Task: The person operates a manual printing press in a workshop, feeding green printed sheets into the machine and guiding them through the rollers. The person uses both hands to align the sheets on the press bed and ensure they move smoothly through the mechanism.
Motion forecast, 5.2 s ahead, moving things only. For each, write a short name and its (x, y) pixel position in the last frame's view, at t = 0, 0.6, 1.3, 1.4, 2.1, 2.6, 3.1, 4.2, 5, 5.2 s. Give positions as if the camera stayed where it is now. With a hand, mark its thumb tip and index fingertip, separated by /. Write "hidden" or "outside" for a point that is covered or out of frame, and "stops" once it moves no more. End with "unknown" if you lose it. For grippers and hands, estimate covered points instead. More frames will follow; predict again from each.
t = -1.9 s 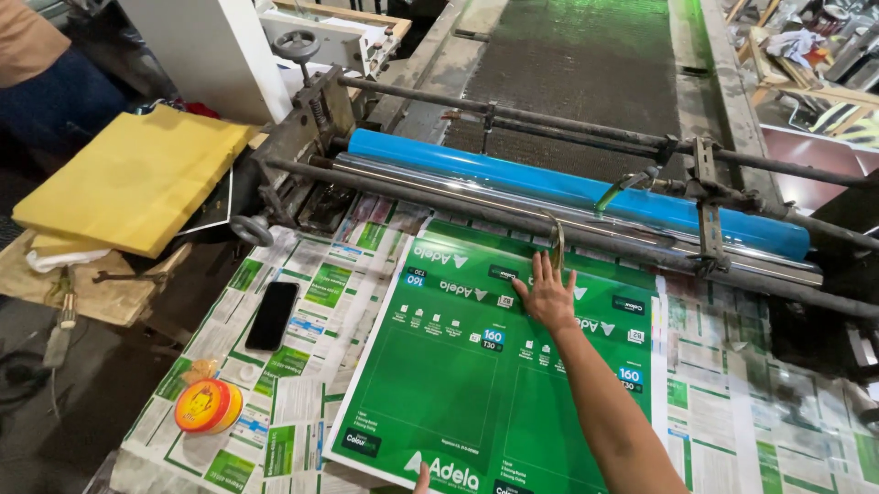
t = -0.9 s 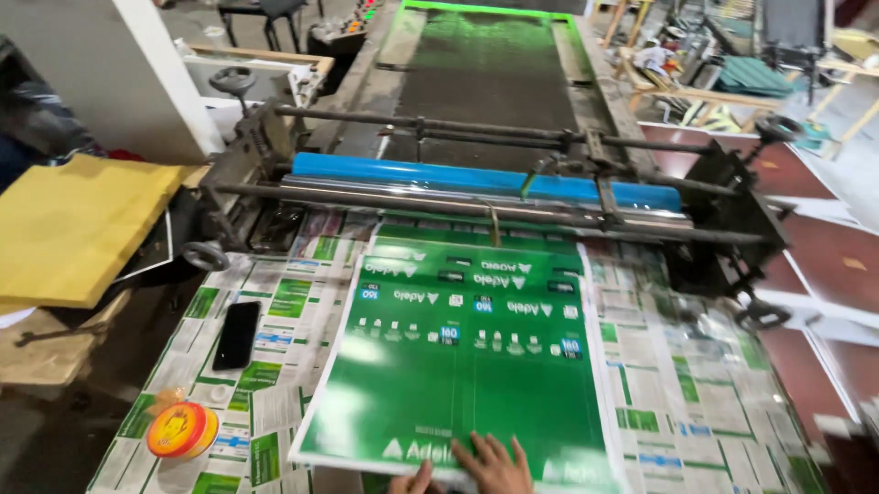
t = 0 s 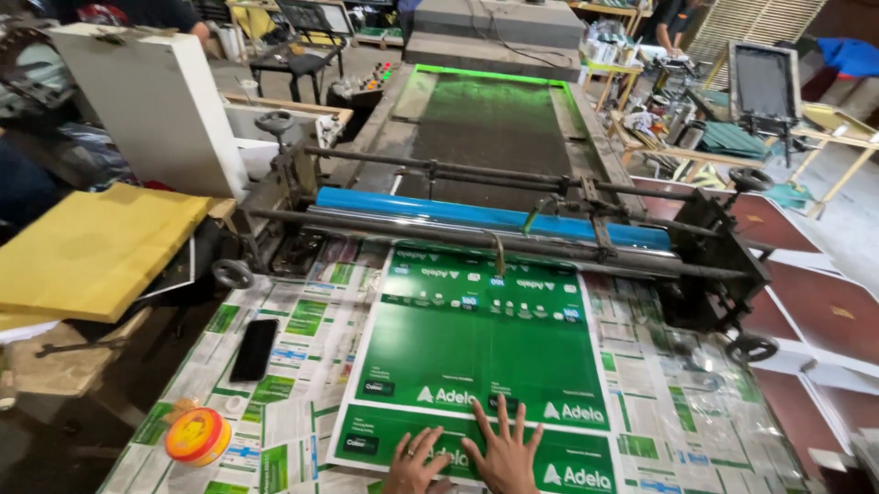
green printed sheet: (478, 327) (500, 313) (478, 203) stops
green printed sheet: (474, 446) (472, 433) (479, 382) (484, 378) (478, 375) (479, 349) (483, 341) (478, 286) stops
green printed sheet: hidden hidden (472, 482) (474, 487) outside (466, 479) (467, 466) (465, 423) (476, 391) (476, 388)
left hand: (449, 481)/(447, 458) outside/(440, 469) outside/(440, 477) outside/(443, 474) outside/(444, 480) outside/(446, 471) outside/(443, 476) (441, 493)/(446, 475) outside/(448, 485) outside/(450, 486)
right hand: (463, 439)/(477, 399) (462, 396)/(478, 361) (509, 482)/(482, 442) (500, 484)/(485, 454) outside/(479, 451) (462, 484)/(481, 438) (464, 472)/(483, 426) (470, 420)/(488, 379) outside/(488, 461) outside/(485, 468)

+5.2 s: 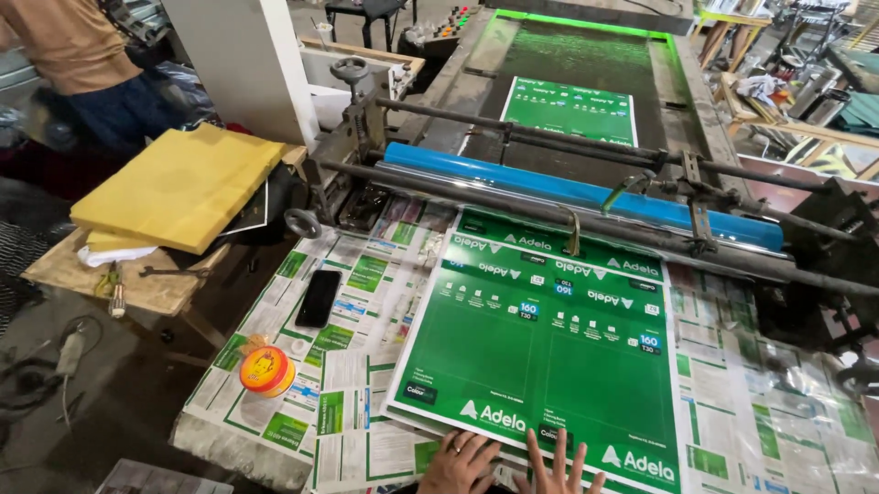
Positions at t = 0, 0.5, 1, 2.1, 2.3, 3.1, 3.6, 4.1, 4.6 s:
green printed sheet: (543, 350) (539, 332) (560, 311) (619, 145) stops
green printed sheet: hidden (514, 446) (538, 431) (560, 344) (588, 327) (577, 311) (578, 294) (575, 278) (624, 147)
green printed sheet: hidden hidden hidden (522, 434) (525, 434) (522, 438) (524, 422) (529, 396) (552, 355)
left hand: (492, 478)/(496, 442) (486, 477)/(492, 441) (487, 476)/(494, 440) (492, 441)/(499, 426) (498, 476)/(502, 437) (495, 471)/(500, 435) (491, 462)/(495, 427) (482, 441)/(499, 426) (501, 469)/(504, 433)
right hand: (514, 477)/(530, 432) (504, 455)/(528, 410) (507, 445)/(531, 403) (556, 435)/(532, 398) (567, 434)/(551, 394) (506, 452)/(528, 408) (512, 428)/(535, 391) (523, 383)/(545, 347) (568, 437)/(548, 392)

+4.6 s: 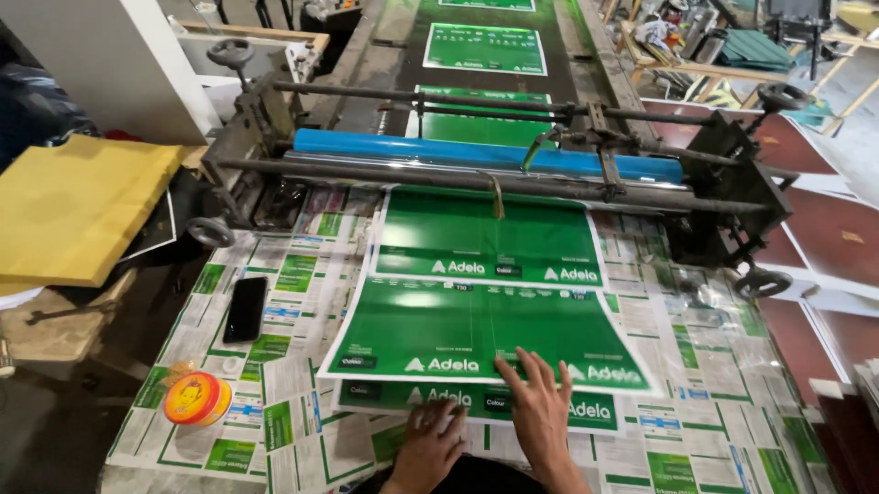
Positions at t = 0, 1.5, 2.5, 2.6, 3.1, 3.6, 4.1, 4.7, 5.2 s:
green printed sheet: (488, 329) (482, 278) (471, 110) stops
green printed sheet: (478, 402) (471, 400) (501, 361) (495, 353) (467, 312) (466, 285) (481, 265) (479, 108) (479, 108)
green printed sheet: hidden hidden hidden hidden (473, 405) (472, 397) (475, 384) (473, 354) (484, 320)
left hand: (465, 444)/(462, 409) (455, 432)/(456, 401) (446, 419)/(452, 404) (442, 417)/(451, 401) (458, 437)/(458, 404) (456, 439)/(459, 405) (457, 439)/(458, 406) (449, 418)/(453, 398) (466, 450)/(464, 416)
right hand: (521, 400)/(497, 361) (477, 388)/(492, 348) (475, 389)/(492, 345) (479, 432)/(489, 383) (495, 416)/(491, 380) (473, 409)/(489, 363) (476, 384)/(492, 345) (471, 396)/(483, 348) (507, 410)/(499, 376)

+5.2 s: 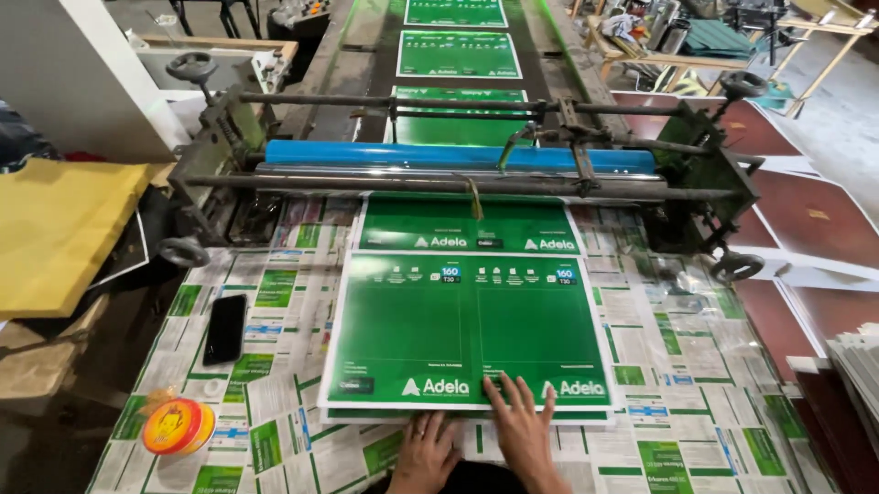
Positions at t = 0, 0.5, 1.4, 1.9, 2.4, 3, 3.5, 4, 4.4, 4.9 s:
green printed sheet: (470, 327) (455, 311) (463, 263) (455, 121) stops
green printed sheet: (467, 414) (451, 416) (460, 387) (459, 335) (463, 335) (467, 297) (469, 273) (465, 234) stops
green printed sheet: hidden hidden hidden (468, 400) (469, 412) (469, 400) (469, 384) (473, 356) (467, 327) (468, 301)
left hand: (459, 452)/(457, 419) (456, 444)/(458, 415) (447, 428)/(450, 401) (453, 417)/(452, 401) (462, 449)/(459, 412) (461, 453)/(459, 415) (458, 438)/(455, 405) (441, 405)/(450, 387) (465, 446)/(463, 405) (467, 446)/(464, 408)
right hand: (498, 410)/(489, 377) (467, 414)/(479, 368) (466, 357)/(480, 317) (512, 376)/(487, 354) (469, 432)/(480, 385) (468, 404)/(482, 362) (467, 375)/(481, 333) (479, 429)/(479, 371) (491, 412)/(490, 378) (473, 417)/(485, 374)

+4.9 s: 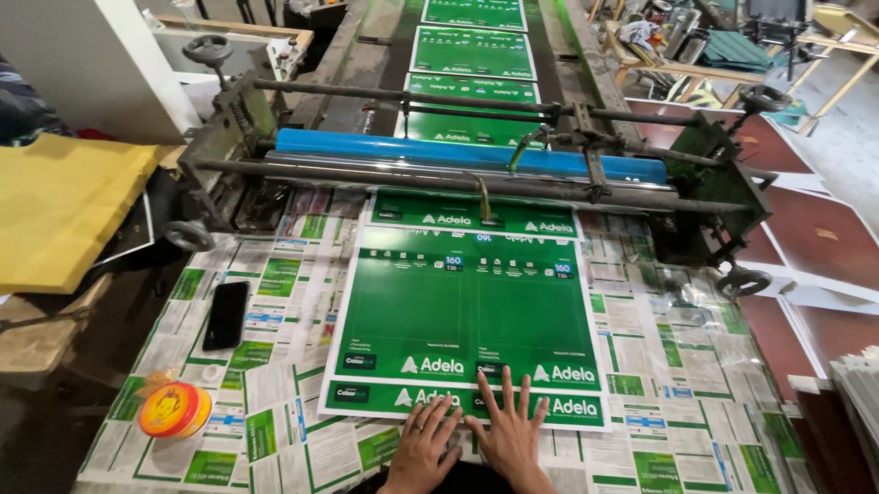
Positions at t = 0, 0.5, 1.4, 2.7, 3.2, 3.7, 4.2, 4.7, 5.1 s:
green printed sheet: (468, 302) (471, 275) (480, 123) stops
green printed sheet: (464, 402) (464, 387) (474, 345) (471, 286) (481, 267) (499, 111) stops
green printed sheet: hidden hidden (467, 409) (465, 393) (468, 375) (469, 327) (472, 325) (471, 293) (475, 275)
green printed sheet: hidden hidden hidden hidden hidden (480, 400) (473, 416) (470, 406) (472, 398)
left hand: (460, 447)/(458, 408) (459, 446)/(457, 409) (439, 399)/(458, 379) (461, 450)/(461, 415) (444, 421)/(454, 401) (451, 427)/(457, 406) (450, 447)/(456, 412) stops
right hand: (467, 418)/(481, 375) (465, 390)/(481, 350) (498, 415)/(479, 380) (467, 397)/(484, 355) (467, 364)/(486, 324) (510, 376)/(488, 344) (467, 433)/(482, 385) (463, 407)/(482, 363) (463, 394)/(483, 350)

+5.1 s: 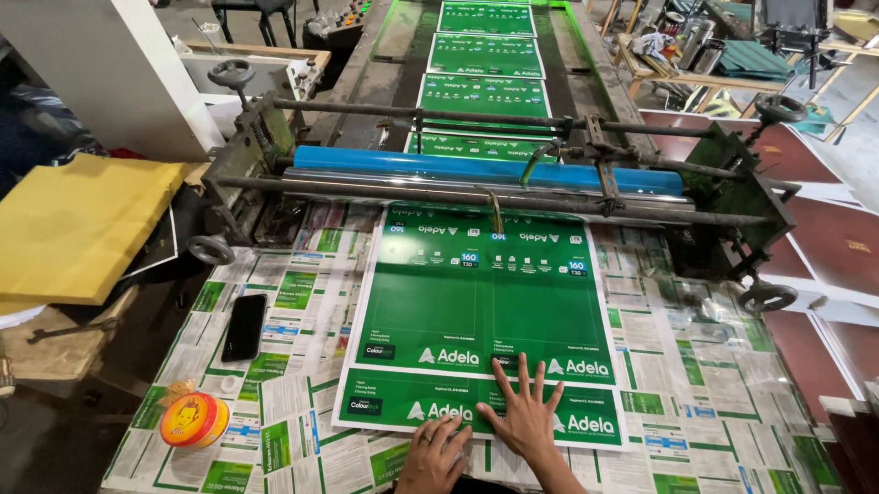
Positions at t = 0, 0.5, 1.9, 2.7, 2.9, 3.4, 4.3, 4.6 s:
green printed sheet: (483, 285) (484, 147) stops
green printed sheet: (477, 405) (485, 376) (486, 301) (488, 258) stops
green printed sheet: hidden hidden (479, 407) (483, 370) (484, 356) (489, 340) (489, 286) (489, 270)
green printed sheet: hidden hidden hidden (479, 428) (479, 428) (483, 428) (479, 400) (480, 386)
left hand: (466, 459)/(466, 428) (459, 428)/(465, 416) (471, 475)/(467, 432) (444, 419)/(450, 408) (459, 426)/(455, 413) (465, 462)/(466, 428) (465, 452)/(465, 428) (452, 431)/(456, 408)
right hand: (477, 406)/(497, 362) (483, 369)/(500, 330) (475, 417)/(492, 372) (478, 415)/(487, 363) (518, 415)/(496, 378) (483, 450)/(497, 402) (479, 399)/(497, 356) (481, 373)/(497, 334)

